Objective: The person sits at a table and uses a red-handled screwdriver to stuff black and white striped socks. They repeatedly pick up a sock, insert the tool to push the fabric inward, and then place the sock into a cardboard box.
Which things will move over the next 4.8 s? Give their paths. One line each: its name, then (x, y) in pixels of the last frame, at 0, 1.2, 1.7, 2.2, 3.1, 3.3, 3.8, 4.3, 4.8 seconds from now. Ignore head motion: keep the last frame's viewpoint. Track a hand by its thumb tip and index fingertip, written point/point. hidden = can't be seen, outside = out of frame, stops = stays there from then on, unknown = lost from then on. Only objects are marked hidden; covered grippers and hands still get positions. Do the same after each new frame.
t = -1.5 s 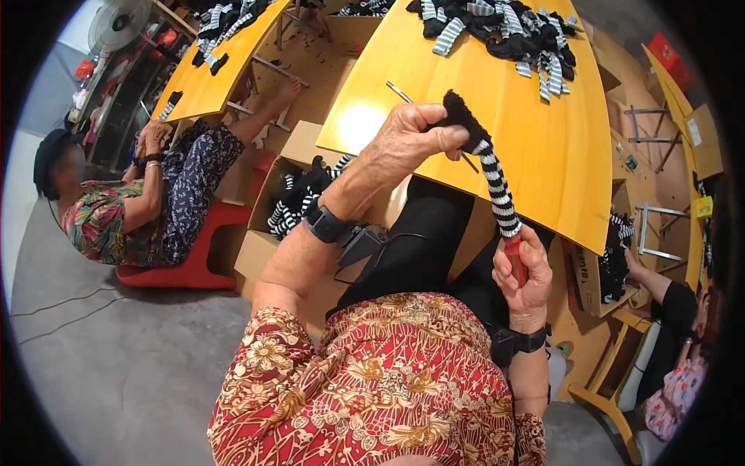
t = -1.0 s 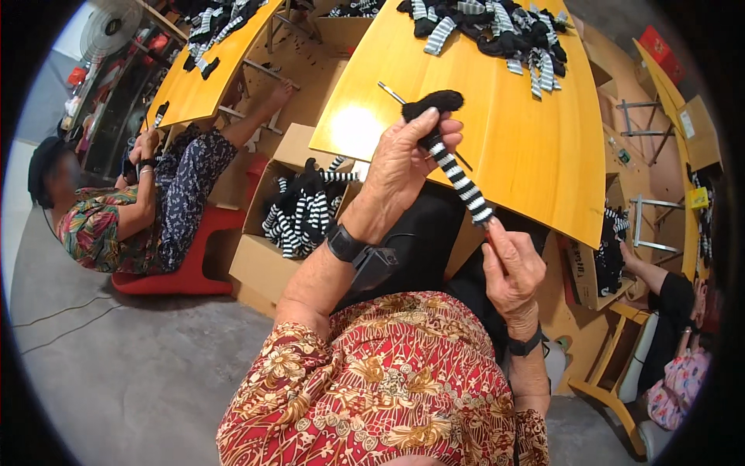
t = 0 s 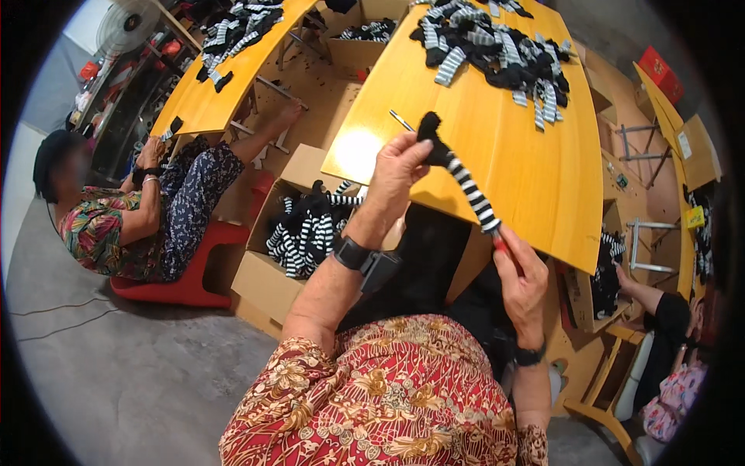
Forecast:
black and white striped sock: (458, 170) (463, 160) (478, 178) (460, 183) (303, 250) (305, 273) (269, 218) hidden hidden
red-handled screwdriver: (497, 239) (481, 151) stops
black and white striped sock: (539, 106) (539, 106) (539, 106) (539, 106) (539, 106) (534, 109) (529, 123) (531, 236) (605, 232)
left hand: (425, 144)/(426, 141) (457, 113)/(460, 93) (499, 145)/(491, 96) (479, 148)/(485, 148) (301, 240)/(300, 235) (304, 260)/(302, 257) (274, 228)/(269, 222) (464, 226)/(469, 165) (490, 181)/(488, 161)
right hand: (503, 253)/(504, 228) (469, 301)/(438, 282) (519, 144)/(516, 139) (492, 149)/(492, 150) (548, 127)/(548, 121) (547, 132)/(549, 128) (556, 146)/(555, 147) (558, 196)/(550, 201) (602, 221)/(604, 210)

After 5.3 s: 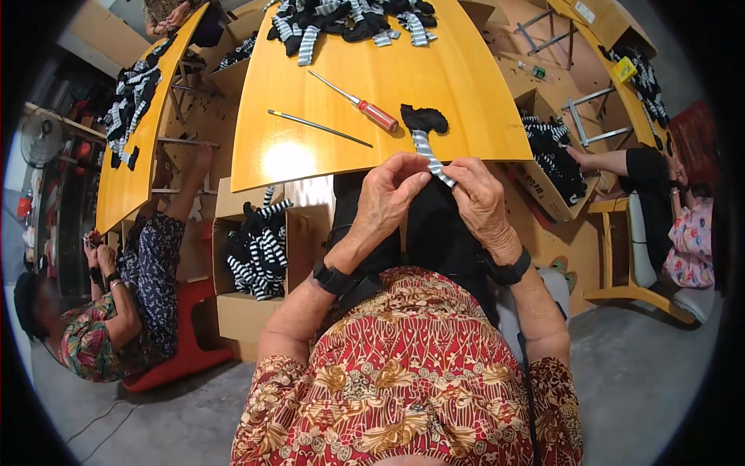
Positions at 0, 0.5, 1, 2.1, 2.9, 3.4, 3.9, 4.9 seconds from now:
black and white striped sock: (423, 142) (430, 155) (431, 159) (424, 150) (423, 177) (412, 169) (401, 176) (401, 170)
left hand: (428, 175)/(426, 165) (434, 173)/(436, 170) (427, 175)/(429, 173) (429, 178)/(429, 177) (427, 169)/(428, 171) (422, 182)/(422, 182) (395, 167)/(393, 173) (401, 177)/(393, 176)
right hand: (459, 182)/(449, 170) (452, 176)/(452, 164) (446, 180)/(452, 173) (450, 175)/(447, 175) (443, 178)/(439, 179) (437, 179)/(438, 180) (425, 169)/(424, 168) (420, 174)/(421, 172)

